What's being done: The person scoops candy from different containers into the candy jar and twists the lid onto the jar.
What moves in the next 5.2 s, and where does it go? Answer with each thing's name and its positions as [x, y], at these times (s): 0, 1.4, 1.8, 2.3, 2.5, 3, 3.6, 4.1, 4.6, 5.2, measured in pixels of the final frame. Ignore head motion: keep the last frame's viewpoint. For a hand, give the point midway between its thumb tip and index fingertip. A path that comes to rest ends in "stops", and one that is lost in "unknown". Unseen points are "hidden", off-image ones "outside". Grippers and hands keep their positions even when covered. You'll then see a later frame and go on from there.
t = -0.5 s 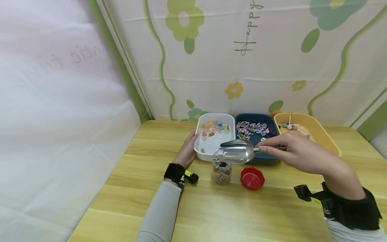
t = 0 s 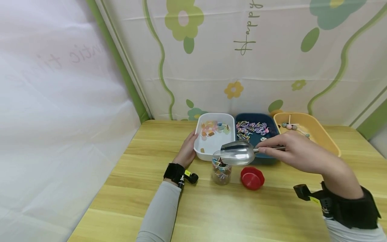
metal scoop: [244, 153] [302, 121] [301, 133] [291, 132] [290, 131] [291, 131] [292, 126] [287, 116] [264, 142] [256, 156]
right hand: [261, 151] [326, 124] [318, 133] [302, 140] [301, 141] [301, 148] [303, 141] [305, 126] [287, 143] [274, 155]

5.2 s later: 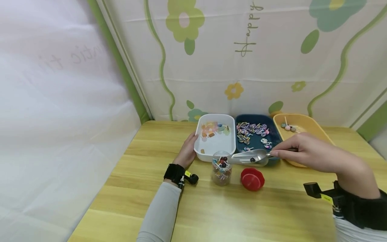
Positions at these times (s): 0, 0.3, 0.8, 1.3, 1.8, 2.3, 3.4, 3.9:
metal scoop: [256, 157] [254, 159] [265, 152] [285, 133] [323, 141] [318, 143] [292, 134] [292, 133]
right hand: [274, 157] [271, 159] [286, 151] [312, 136] [344, 144] [336, 148] [304, 140] [305, 138]

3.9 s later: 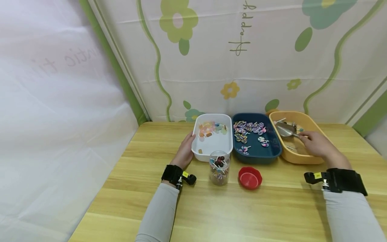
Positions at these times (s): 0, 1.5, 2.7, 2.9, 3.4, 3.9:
metal scoop: [288, 130] [289, 129] [281, 114] [276, 112] [255, 137] [250, 155]
right hand: [301, 136] [302, 142] [295, 126] [293, 124] [278, 140] [271, 152]

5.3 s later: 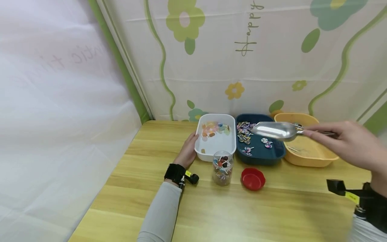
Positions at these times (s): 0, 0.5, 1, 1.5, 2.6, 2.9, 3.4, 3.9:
metal scoop: [282, 131] [314, 130] hidden hidden [304, 131] [295, 132] [302, 132] hidden
right hand: [308, 133] [340, 133] unknown

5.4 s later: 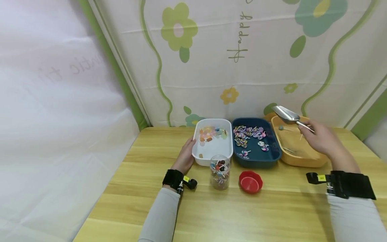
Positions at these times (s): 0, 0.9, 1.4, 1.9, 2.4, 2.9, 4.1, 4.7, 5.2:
metal scoop: [288, 116] [258, 135] [236, 155] [235, 158] [240, 157] [283, 165] [247, 175] [240, 186] [240, 186]
red jar lid: [250, 182] [250, 182] [250, 182] [250, 182] [250, 182] [250, 182] [250, 182] [238, 189] [241, 167]
left hand: [196, 137] [196, 136] [196, 136] [196, 137] [196, 136] [196, 136] [195, 137] [193, 136] [208, 144]
right hand: [302, 126] [287, 140] [268, 156] [267, 159] [275, 157] [309, 164] [264, 170] [235, 189] [233, 168]

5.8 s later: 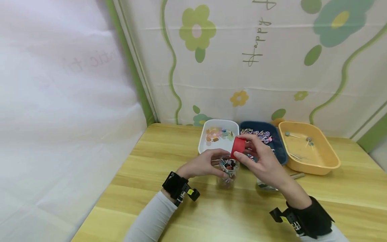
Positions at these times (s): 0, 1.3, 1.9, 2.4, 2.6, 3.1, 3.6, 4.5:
red jar lid: [239, 148] [237, 166] [242, 170] [245, 172] [244, 171] [247, 172] [247, 175] [245, 172]
clear candy jar: [228, 173] [234, 181] [238, 184] stops
left hand: [230, 167] [240, 173] [243, 179] [244, 180] stops
right hand: [238, 147] [236, 168] [236, 171] [240, 171] [239, 172] [240, 174] [236, 176] [237, 173]

